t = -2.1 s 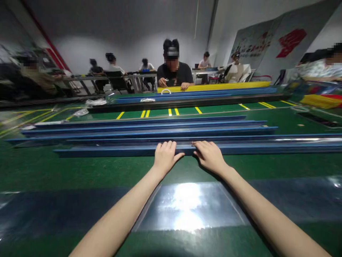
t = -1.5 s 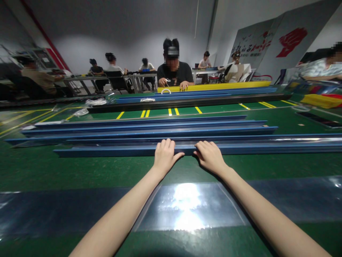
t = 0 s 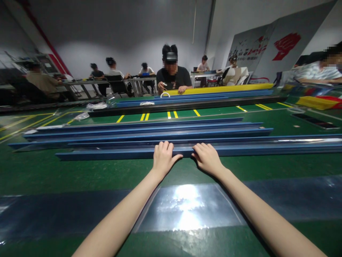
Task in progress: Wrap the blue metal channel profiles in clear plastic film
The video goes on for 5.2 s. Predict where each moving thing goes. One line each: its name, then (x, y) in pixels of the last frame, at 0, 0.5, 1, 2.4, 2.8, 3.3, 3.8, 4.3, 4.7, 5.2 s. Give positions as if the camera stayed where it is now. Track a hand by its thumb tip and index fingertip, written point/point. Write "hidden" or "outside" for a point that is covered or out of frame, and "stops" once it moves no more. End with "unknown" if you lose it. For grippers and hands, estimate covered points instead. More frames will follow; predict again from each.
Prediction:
long blue metal channel profile: (200, 150) (200, 150) (202, 149) (203, 149) (210, 150) (223, 149) stops
left hand: (182, 156)/(172, 150) (182, 156)/(173, 151) (182, 156)/(174, 150) (182, 154)/(178, 151) (182, 155)/(179, 149) (183, 155)/(175, 149) (183, 156)/(175, 149) (184, 157)/(177, 149) (183, 157)/(177, 152) (183, 156)/(176, 153)
right hand: (193, 154)/(194, 153) (193, 153)/(194, 153) (194, 154)/(193, 152) (193, 151)/(194, 153) (200, 152)/(201, 153) (212, 151)/(213, 150) (194, 151)/(197, 153) (200, 151)/(203, 151) (199, 152)/(201, 152) (198, 152)/(201, 153)

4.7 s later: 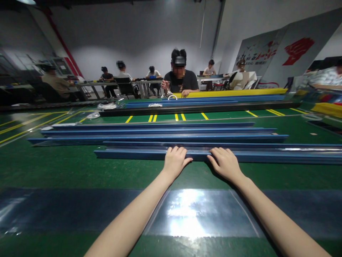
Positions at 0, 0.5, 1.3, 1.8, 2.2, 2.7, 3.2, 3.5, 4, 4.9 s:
right hand: (208, 156)/(210, 156) (208, 156)/(210, 157) (208, 156)/(210, 157) (208, 156)/(211, 157) (208, 156)/(211, 158) (208, 156)/(211, 158) (208, 156)/(211, 158) (207, 156)/(211, 158) (204, 157)/(200, 153) (202, 158)/(195, 154)

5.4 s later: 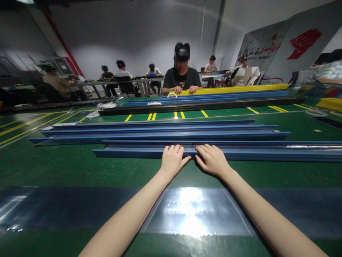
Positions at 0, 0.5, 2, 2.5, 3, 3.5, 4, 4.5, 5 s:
long blue metal channel profile: (236, 152) (236, 152) (236, 152) (236, 152) (240, 153) (244, 157) (245, 160) (254, 159) (254, 159)
left hand: (190, 157)/(183, 152) (190, 157)/(182, 152) (190, 157)/(181, 152) (189, 158)/(182, 152) (186, 153)/(182, 152) (186, 155)/(182, 156) (190, 159)/(185, 159) (183, 150)/(180, 156) (180, 159)/(173, 159)
right hand: (197, 156)/(196, 152) (197, 155)/(197, 153) (197, 156)/(197, 153) (197, 156)/(197, 153) (197, 154)/(199, 155) (200, 157)/(200, 159) (206, 160)/(208, 163) (217, 159)/(219, 164) (210, 160)/(215, 161)

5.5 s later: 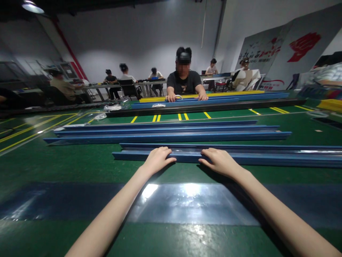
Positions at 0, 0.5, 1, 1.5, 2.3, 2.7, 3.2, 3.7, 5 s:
long blue metal channel profile: (254, 156) (253, 156) (251, 156) (249, 155) (251, 156) (247, 158) (241, 158) (239, 157) (245, 158)
left hand: (175, 159)/(171, 157) (175, 159)/(170, 156) (171, 158)/(166, 155) (171, 158)/(164, 157) (159, 158)/(155, 155) (160, 158)/(155, 157) (156, 152)/(153, 157) (153, 150)/(152, 155) (158, 154)/(155, 159)
right hand: (201, 159)/(203, 158) (190, 158)/(191, 157) (192, 159)/(191, 156) (193, 158)/(191, 157) (195, 157)/(192, 157) (197, 159)/(194, 159) (180, 160)/(179, 156) (168, 160)/(170, 157) (181, 159)/(182, 160)

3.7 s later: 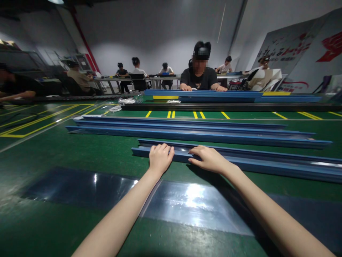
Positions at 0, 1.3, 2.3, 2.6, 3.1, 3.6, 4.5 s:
long blue metal channel profile: (278, 165) (287, 167) (286, 166) (286, 167) (283, 166) (278, 164) (275, 164)
left hand: (173, 148)/(171, 152) (178, 152)/(174, 157) (164, 144)/(165, 151) (160, 143)/(162, 150) (158, 146)/(158, 151) (154, 145)/(153, 149) (154, 146)/(154, 149)
right hand: (190, 159)/(189, 157) (203, 159)/(203, 161) (193, 159)/(192, 158) (193, 159)/(192, 158) (193, 159)/(192, 157) (183, 158)/(182, 157) (174, 157)/(175, 158)

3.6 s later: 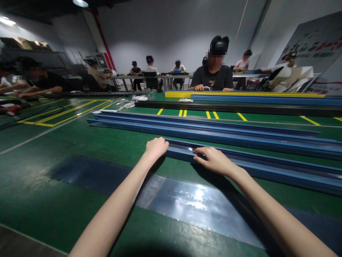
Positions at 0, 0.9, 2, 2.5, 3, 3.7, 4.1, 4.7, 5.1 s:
long blue metal channel profile: (310, 176) (306, 176) outside outside (334, 180) (294, 169) (275, 163) (245, 157) (239, 152)
left hand: (165, 143)/(164, 146) (166, 143)/(165, 147) (208, 163)/(205, 158) (225, 167)/(219, 162) (207, 161)/(202, 158) (192, 157)/(187, 149) (215, 158)/(213, 154) (198, 151)/(198, 151) (206, 140)/(201, 139)
right hand: (194, 158)/(193, 157) (186, 156)/(185, 157) (223, 163)/(225, 165) (241, 167)/(242, 168) (224, 163)/(226, 164) (255, 164)/(256, 166) (236, 159)/(237, 160) (264, 162)/(267, 163) (260, 155)/(263, 156)

